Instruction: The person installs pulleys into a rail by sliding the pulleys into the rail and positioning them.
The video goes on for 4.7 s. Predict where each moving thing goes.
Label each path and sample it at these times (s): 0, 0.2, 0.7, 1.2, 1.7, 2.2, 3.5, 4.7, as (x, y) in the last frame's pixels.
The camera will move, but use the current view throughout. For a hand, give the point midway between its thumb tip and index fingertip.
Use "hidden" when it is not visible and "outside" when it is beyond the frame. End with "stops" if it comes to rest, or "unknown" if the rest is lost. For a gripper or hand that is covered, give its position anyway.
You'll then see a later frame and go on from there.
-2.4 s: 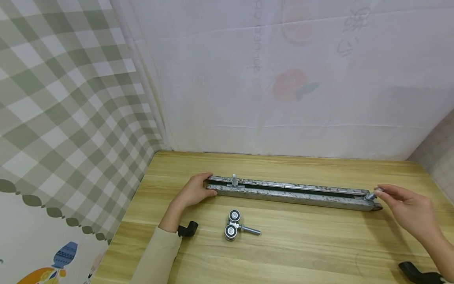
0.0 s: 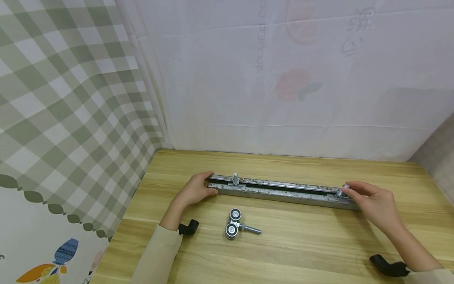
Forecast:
metal four-wheel pulley with bolt: (340, 192) (338, 192) (332, 192) (328, 191) (323, 190) (318, 190) (303, 189) (289, 187)
right hand: (352, 188) (350, 187) (344, 186) (339, 186) (334, 186) (328, 185) (312, 184) (298, 183)

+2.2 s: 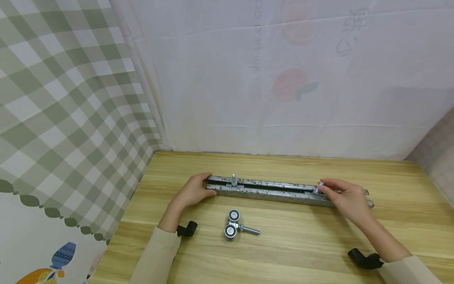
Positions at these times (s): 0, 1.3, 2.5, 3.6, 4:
metal four-wheel pulley with bolt: (316, 190) (301, 189) (288, 187) stops
right hand: (326, 185) (309, 184) (296, 183) (295, 182) unknown

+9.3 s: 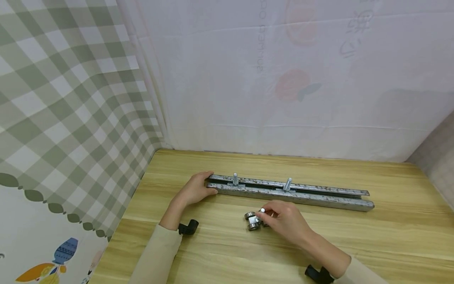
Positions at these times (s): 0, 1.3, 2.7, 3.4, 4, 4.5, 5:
metal four-wheel pulley with bolt: (257, 219) (279, 217) (302, 215) (313, 214) (323, 214) (330, 214) (339, 215)
right hand: (263, 217) (288, 214) (313, 212) (328, 212) (337, 211) (345, 212) (357, 213)

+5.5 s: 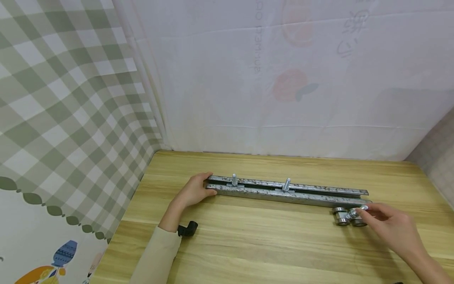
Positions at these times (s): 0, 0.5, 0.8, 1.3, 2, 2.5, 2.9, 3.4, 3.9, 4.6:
metal four-wheel pulley with bolt: (350, 215) (363, 216) (368, 217) (376, 217) (389, 213) (390, 207) (387, 204) (384, 203) (380, 201) (373, 198)
right hand: (368, 213) (381, 212) (389, 213) (401, 210) (409, 204) (417, 195) (413, 195) (409, 194) (402, 194) (391, 194)

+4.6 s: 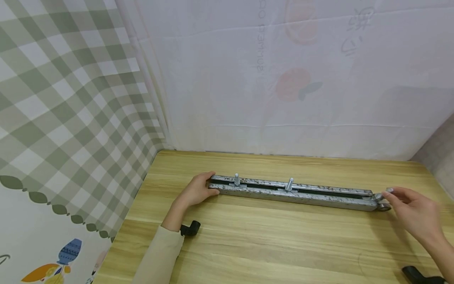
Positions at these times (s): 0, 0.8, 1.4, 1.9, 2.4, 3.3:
metal four-wheel pulley with bolt: (377, 199) (369, 197) (363, 195) (358, 195) (355, 194) hidden
right hand: (396, 194) (384, 194) (377, 192) (374, 192) (369, 191) unknown

